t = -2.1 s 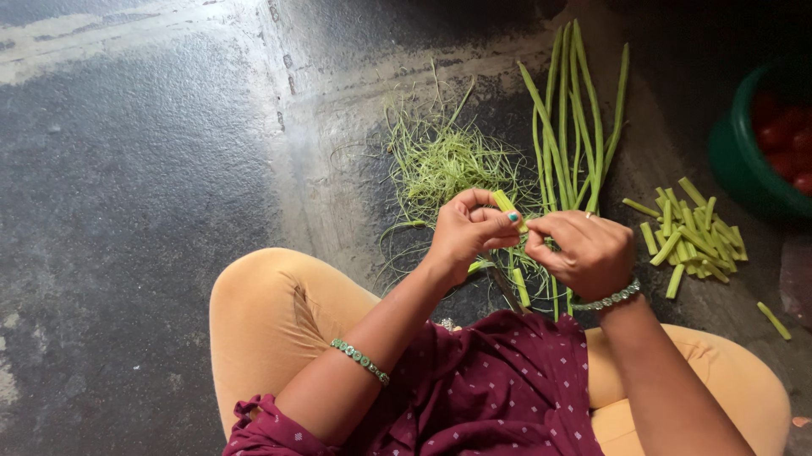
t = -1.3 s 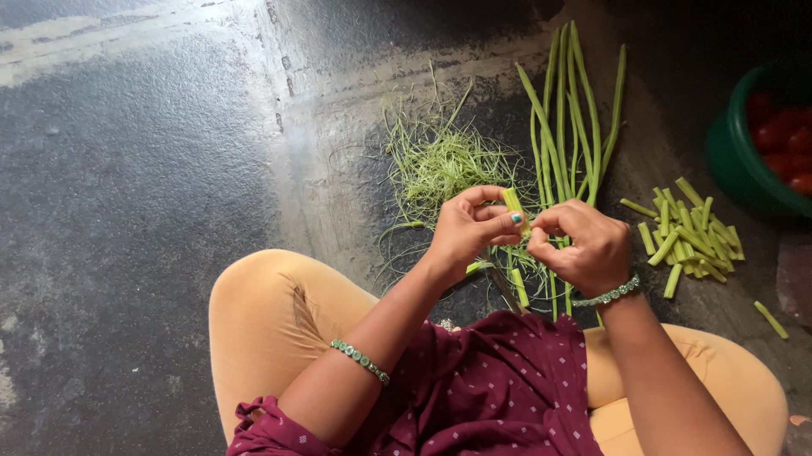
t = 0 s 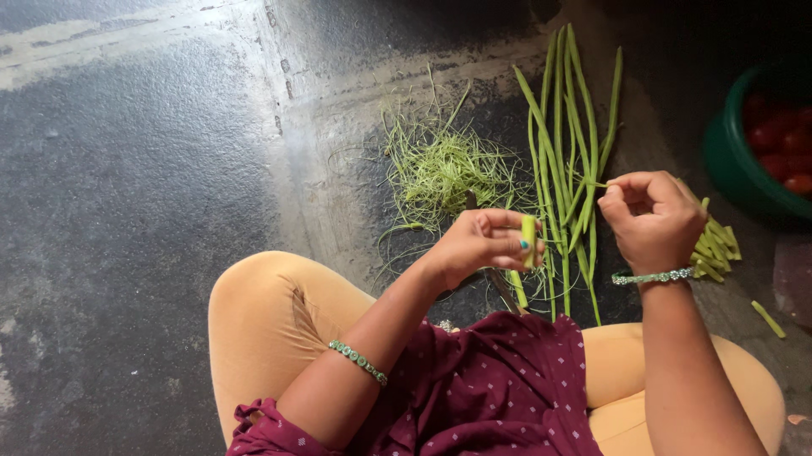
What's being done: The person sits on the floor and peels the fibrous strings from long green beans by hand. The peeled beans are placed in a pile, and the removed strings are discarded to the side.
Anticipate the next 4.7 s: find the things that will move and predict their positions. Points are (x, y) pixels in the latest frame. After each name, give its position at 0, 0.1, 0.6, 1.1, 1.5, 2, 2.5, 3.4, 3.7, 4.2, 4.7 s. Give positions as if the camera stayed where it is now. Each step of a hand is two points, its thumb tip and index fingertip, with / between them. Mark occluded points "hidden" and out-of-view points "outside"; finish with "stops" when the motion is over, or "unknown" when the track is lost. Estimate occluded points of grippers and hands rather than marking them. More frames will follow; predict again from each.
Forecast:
short cut green bean piece: (529, 241) (522, 231) (516, 217) (512, 214) (511, 217) (509, 212) (511, 213) (516, 217) (526, 230) (529, 239) (514, 220)
left hand: (525, 243)/(537, 224) (519, 229)/(533, 213) (513, 221)/(522, 204) (507, 213)/(507, 209) (511, 217)/(510, 211) (505, 213)/(505, 205) (510, 213)/(506, 208) (514, 218)/(520, 212) (523, 231)/(529, 224) (526, 239)/(536, 229) (508, 216)/(521, 206)
right hand: (612, 184)/(616, 193) (608, 186)/(613, 195) (578, 198)/(583, 193) (536, 233)/(534, 221) (534, 233)/(536, 228) (534, 231)/(532, 220) (532, 231)/(536, 227) (546, 217)/(551, 220) (565, 208)/(571, 208) (615, 182)/(615, 189) (616, 219)/(618, 219)

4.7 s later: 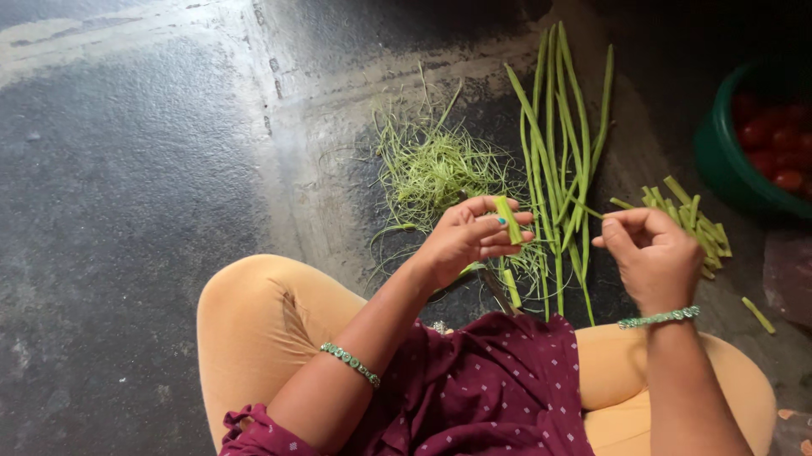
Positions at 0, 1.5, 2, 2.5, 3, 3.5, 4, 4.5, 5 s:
short cut green bean piece: (507, 220) (501, 226) (499, 217) (502, 220) (507, 224) (515, 237) (521, 248) (510, 235) (507, 228)
left hand: (502, 216)/(514, 207) (501, 225)/(495, 218) (496, 218)/(491, 210) (500, 222)/(496, 210) (507, 224)/(511, 204) (515, 239)/(523, 223) (520, 249)/(531, 234) (507, 231)/(523, 215) (502, 226)/(517, 208)
right hand: (609, 219)/(612, 219) (522, 242)/(527, 233) (523, 243)/(523, 227) (520, 235)/(530, 231) (532, 224)/(542, 219) (542, 218)/(554, 209) (567, 200)/(580, 199) (573, 193)/(577, 197) (560, 203)/(566, 202)

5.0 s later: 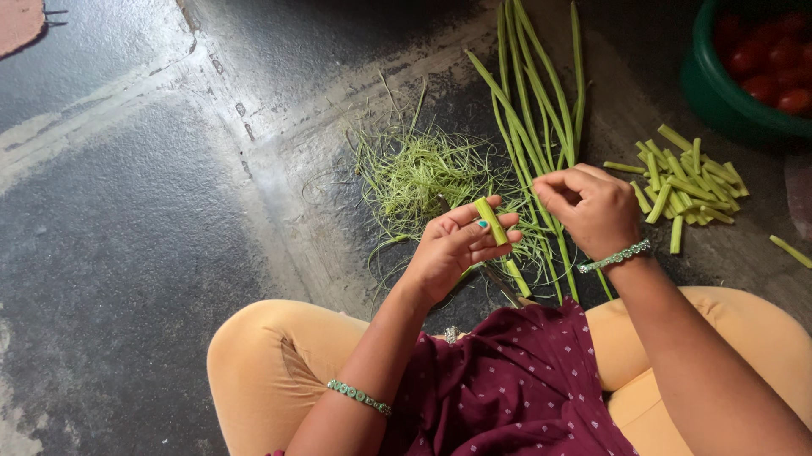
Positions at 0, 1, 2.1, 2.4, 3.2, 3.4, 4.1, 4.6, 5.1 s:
short cut green bean piece: (491, 222) (484, 215) (490, 219) (490, 211) (517, 206) (532, 204) (749, 124) (661, 152) (593, 172)
left hand: (484, 221)/(499, 198) (487, 223)/(498, 194) (478, 212)/(499, 199) (479, 212)/(481, 190) (482, 226)/(482, 189) (531, 246)/(523, 207) (666, 451)/(734, 426) (488, 377)/(473, 359) (428, 303)/(407, 271)
right hand: (540, 185)/(546, 182) (540, 199)/(534, 198) (506, 218)/(499, 191) (503, 226)/(505, 207) (543, 199)/(540, 175) (557, 197)/(557, 170) (806, 129)/(776, 120) (695, 165)/(692, 139) (612, 182)/(601, 182)

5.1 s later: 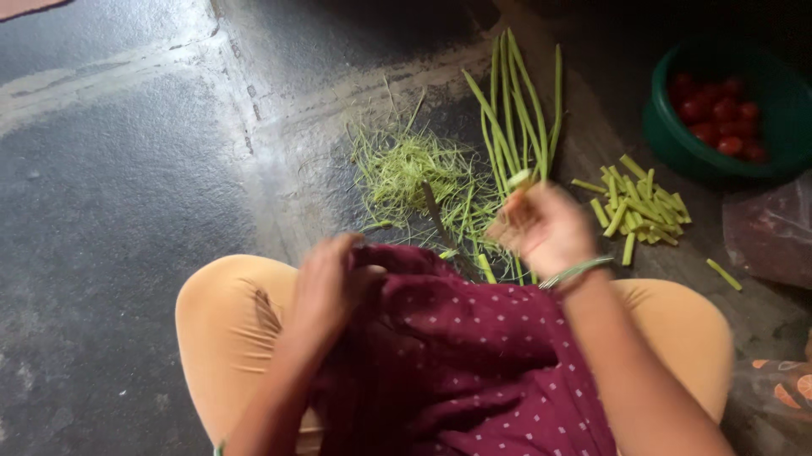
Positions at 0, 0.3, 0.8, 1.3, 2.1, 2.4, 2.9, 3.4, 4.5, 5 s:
short cut green bean piece: (519, 184) (480, 228) (537, 199) (534, 197) (448, 220) (437, 218) (442, 220) (447, 217) stops
left hand: (378, 277)/(361, 248) (452, 326)/(430, 330) (443, 307)/(442, 299) (445, 313)/(443, 305) (443, 220)/(450, 204) (432, 213)/(440, 208) (438, 217)/(440, 223) (430, 216)/(444, 219) (435, 219)/(434, 196) (440, 221)/(439, 196)
right hand: (533, 192)/(525, 192) (495, 233)/(487, 228) (552, 204)/(544, 199) (554, 199)/(546, 199) (474, 225)/(466, 227) (466, 232)/(451, 233) (447, 238)/(451, 213) (454, 232)/(456, 210) stops

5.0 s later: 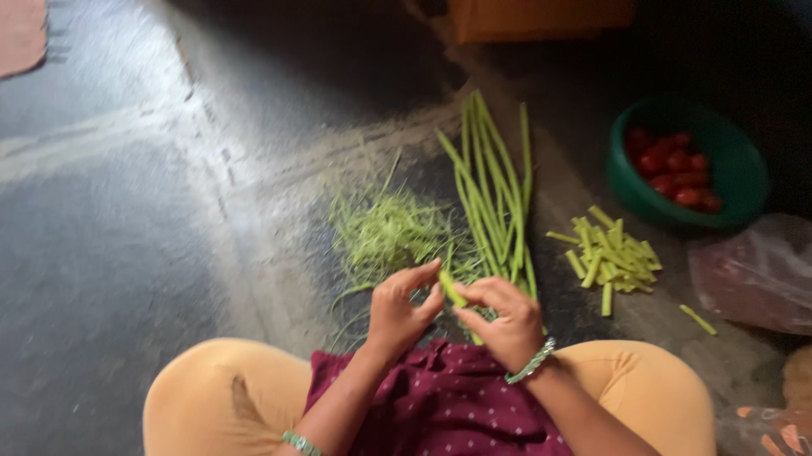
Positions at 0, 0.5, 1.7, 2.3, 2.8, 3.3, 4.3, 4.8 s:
short cut green bean piece: (452, 289) (455, 296) (457, 281) (450, 283) (450, 284) (599, 220) (676, 215) (544, 247)
left hand: (439, 288)/(437, 259) (445, 292)/(442, 264) (444, 286)/(435, 258) (427, 279)/(430, 261) (433, 280)/(432, 259) (428, 269)/(423, 235) (511, 270)/(545, 217) (503, 284)/(513, 252)
right hand: (458, 309)/(458, 285) (460, 317)/(462, 294) (463, 296)/(467, 273) (456, 299)/(458, 279) (455, 300)/(458, 279) (611, 238)/(609, 225) (689, 235)/(665, 221) (568, 255)/(550, 265)

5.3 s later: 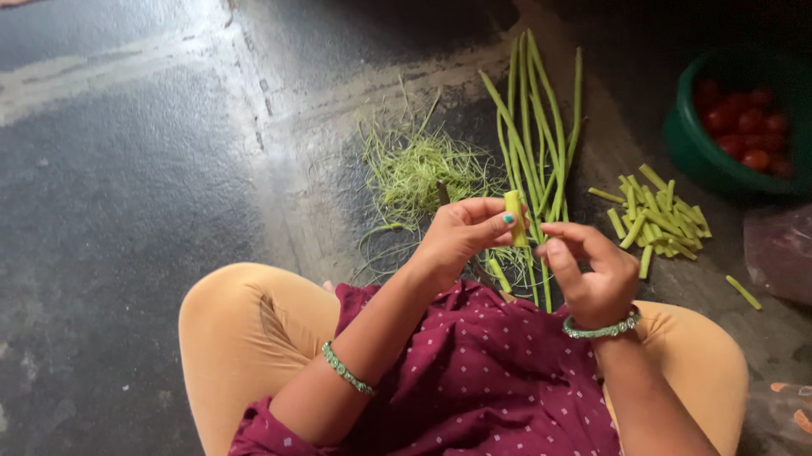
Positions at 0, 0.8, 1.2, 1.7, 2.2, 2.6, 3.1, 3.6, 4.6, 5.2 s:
short cut green bean piece: (515, 218) (478, 219) (467, 210) (459, 208) (458, 203) (474, 205) (474, 208) (474, 209) (476, 212) (491, 212)
left hand: (508, 216)/(518, 211) (479, 215)/(482, 214) (467, 209)/(475, 205) (450, 202)/(463, 190) (449, 194)/(467, 182) (469, 201)/(476, 195) (469, 202)/(470, 200) (474, 203)/(473, 204) (476, 206)/(473, 206) (489, 221)/(491, 209)
right hand: (555, 239)/(549, 225) (488, 295)/(488, 275) (563, 262)/(557, 223) (539, 358)/(495, 330) (547, 231)/(525, 215) (519, 214)/(515, 199) (499, 221)/(497, 208) (498, 226)/(491, 211) (492, 232)/(493, 222) (506, 224)/(513, 223)

